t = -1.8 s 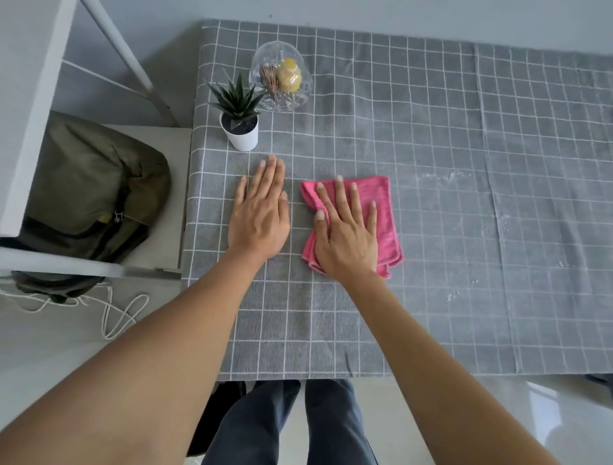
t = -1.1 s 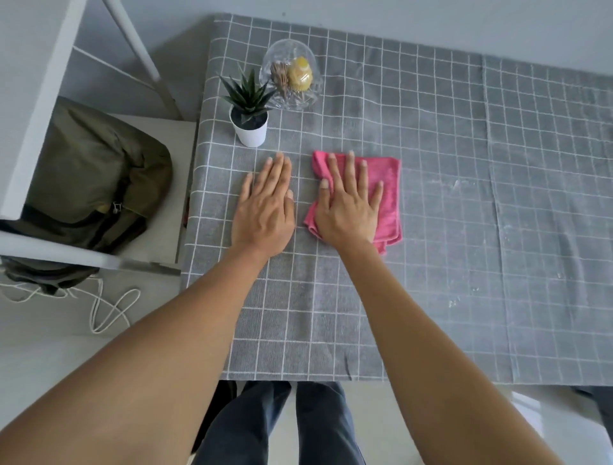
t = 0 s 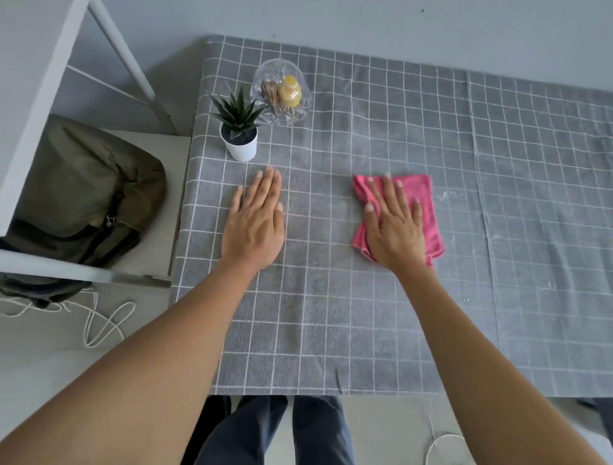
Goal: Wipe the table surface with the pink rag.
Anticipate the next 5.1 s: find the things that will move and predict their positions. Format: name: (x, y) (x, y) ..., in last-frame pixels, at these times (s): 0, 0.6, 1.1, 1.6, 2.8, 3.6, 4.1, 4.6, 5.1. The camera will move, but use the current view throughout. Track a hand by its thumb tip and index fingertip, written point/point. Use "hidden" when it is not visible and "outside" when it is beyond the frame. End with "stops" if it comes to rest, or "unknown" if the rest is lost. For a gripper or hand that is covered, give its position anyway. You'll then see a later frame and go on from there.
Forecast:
pink rag: (398, 219) (365, 235) (342, 244) (381, 232) (424, 237) (478, 227) (464, 220) (432, 221) (421, 225)
left hand: (277, 204)/(273, 170) (277, 204)/(273, 171) (276, 203)/(272, 170) (275, 203)/(271, 170) (276, 203)/(274, 170) (353, 204)/(349, 172) stops
right hand: (370, 204)/(372, 175) (336, 226)/(334, 195) (310, 225)/(323, 195) (346, 212)/(364, 186) (396, 222)/(399, 195) (453, 205)/(463, 182) (439, 200)/(443, 174) (404, 204)/(404, 178) (394, 206)/(398, 180)

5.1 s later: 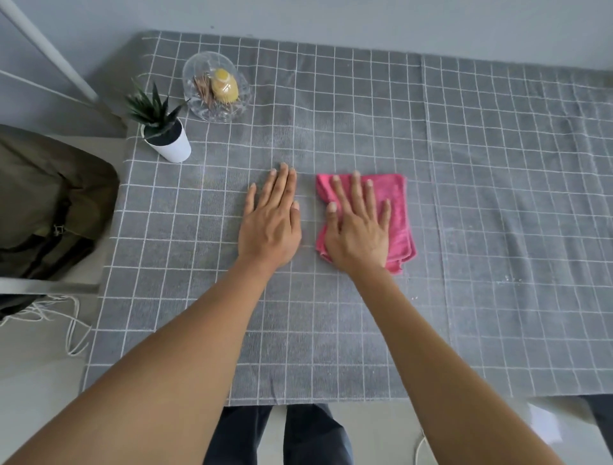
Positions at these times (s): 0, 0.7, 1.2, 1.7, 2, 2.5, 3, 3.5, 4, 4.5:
pink rag: (366, 221) (356, 225) (396, 228) (443, 254) (443, 254) (410, 297) (381, 316) (469, 313) (357, 340) (399, 341)
left hand: (291, 202)/(288, 168) (291, 202)/(288, 168) (291, 201)/(287, 167) (291, 201)/(287, 168) (329, 253)/(321, 218) (320, 272)/(317, 237) (320, 276)/(316, 237) (315, 289)/(310, 252) (293, 317)/(291, 276) (292, 317)/(291, 276)
right hand: (335, 201)/(341, 174) (321, 212)/(323, 181) (367, 207)/(375, 180) (417, 235)/(423, 206) (414, 235)/(421, 207) (380, 286)/(380, 252) (346, 305)/(352, 268) (438, 290)/(444, 258) (322, 332)/(327, 293) (366, 319)/(379, 283)

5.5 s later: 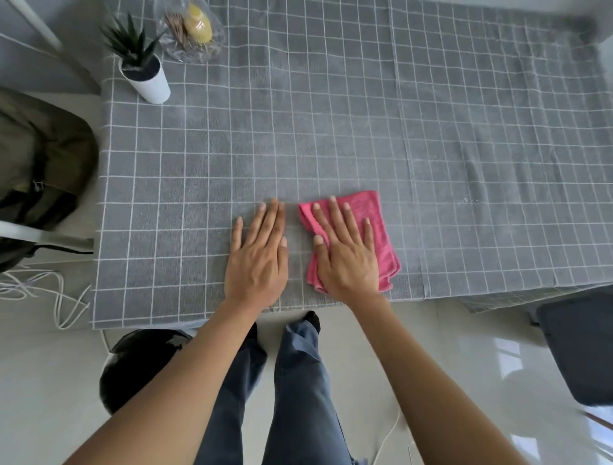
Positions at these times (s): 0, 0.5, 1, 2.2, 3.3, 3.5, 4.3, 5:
pink rag: (350, 242) (359, 237) (426, 217) (473, 212) (484, 216) (496, 216) (482, 212) (436, 190)
left hand: (280, 238)/(277, 206) (281, 239)/(277, 206) (280, 239)/(275, 206) (375, 196)/(362, 168) (372, 196)/(364, 167) (371, 196)/(361, 167) (369, 191)/(358, 163) (348, 157)/(337, 129)
right hand: (321, 234)/(321, 203) (329, 218)/(340, 189) (401, 203)/(401, 176) (451, 195)/(451, 169) (463, 199)/(462, 173) (476, 197)/(478, 172) (461, 189)/(470, 166) (411, 169)/(415, 143)

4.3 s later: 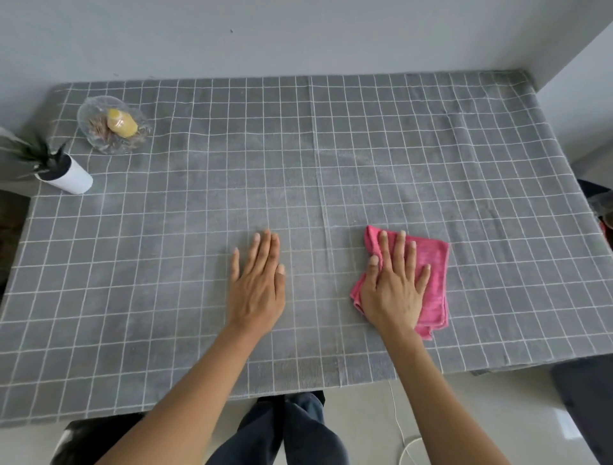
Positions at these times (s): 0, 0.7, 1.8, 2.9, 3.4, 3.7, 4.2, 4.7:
pink rag: (403, 281) (350, 259) (414, 238) (337, 178) (334, 174) (358, 181) (393, 191) (419, 206)
left hand: (277, 265)/(269, 235) (257, 230)/(250, 203) (256, 230)/(249, 203) (279, 159)/(272, 135) (280, 160)/(272, 136) (279, 161)/(272, 136) (336, 172)/(330, 146) (346, 184)/(340, 157)
right hand: (377, 258)/(388, 231) (320, 239)/(327, 212) (389, 220)/(396, 196) (309, 164)/(309, 142) (309, 159)/(314, 136) (332, 169)/(332, 147) (367, 179)/(368, 155) (394, 190)/(396, 167)

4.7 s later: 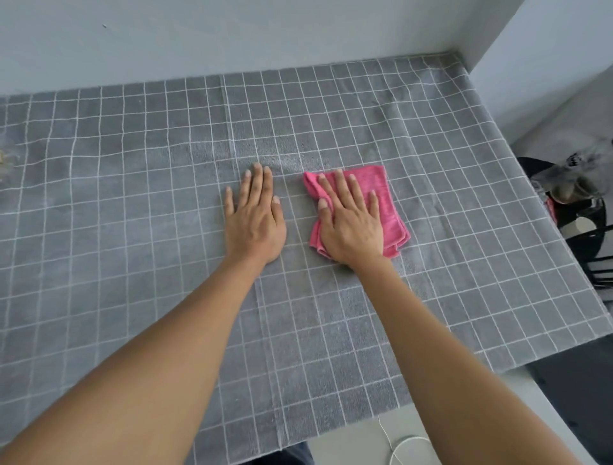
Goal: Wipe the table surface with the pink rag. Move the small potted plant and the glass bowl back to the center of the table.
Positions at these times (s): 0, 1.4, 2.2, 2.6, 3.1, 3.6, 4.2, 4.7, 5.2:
pink rag: (355, 213) (356, 208) (418, 230) (495, 226) (470, 291) (476, 303) stops
left hand: (271, 197)/(261, 166) (351, 251)/(342, 210) (373, 252)/(392, 200) (467, 226)/(482, 163) (454, 349)/(472, 298) (464, 364)/(457, 316) (463, 306)/(443, 269) (456, 280)/(426, 245) (333, 308)/(298, 260)
right hand: (325, 199)/(326, 172) (392, 245)/(384, 204) (486, 240)/(467, 193) (564, 204)/(554, 151) (533, 328)/(506, 290) (566, 340)/(531, 289) (503, 293)/(492, 256) (502, 273)/(485, 238) (441, 264)/(426, 219)

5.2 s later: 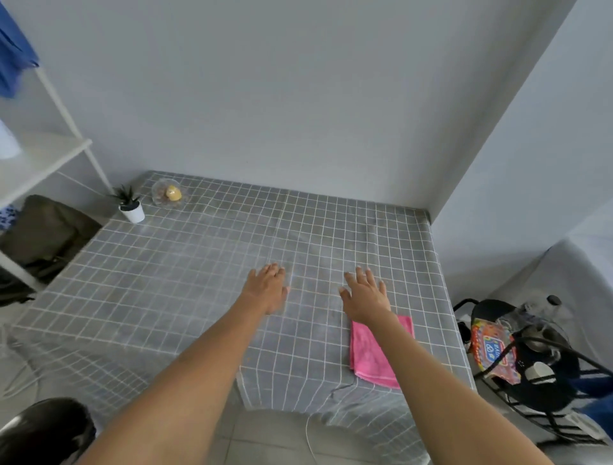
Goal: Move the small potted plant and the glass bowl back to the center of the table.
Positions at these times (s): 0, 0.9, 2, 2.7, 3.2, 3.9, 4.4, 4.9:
small plant in white pot: (130, 205) (130, 205) (130, 205) (132, 206) (141, 201) (207, 219) (252, 242) (252, 239)
glass bowl with yellow item: (169, 194) (169, 194) (169, 194) (167, 193) (184, 207) (259, 233) (289, 250) (288, 247)
left hand: (286, 284)/(281, 264) (98, 297)/(95, 278) (120, 223)/(104, 209) (144, 209)/(124, 197) (148, 208)/(129, 190) (209, 229)/(198, 205) (258, 251)/(244, 229) (260, 244)/(247, 227)
right hand: (343, 286)/(346, 269) (172, 282)/(183, 262) (164, 206)/(172, 181) (156, 205)/(170, 179) (168, 218)/(189, 192) (240, 244)/(267, 218) (273, 262)/(297, 234) (272, 258)/(297, 230)

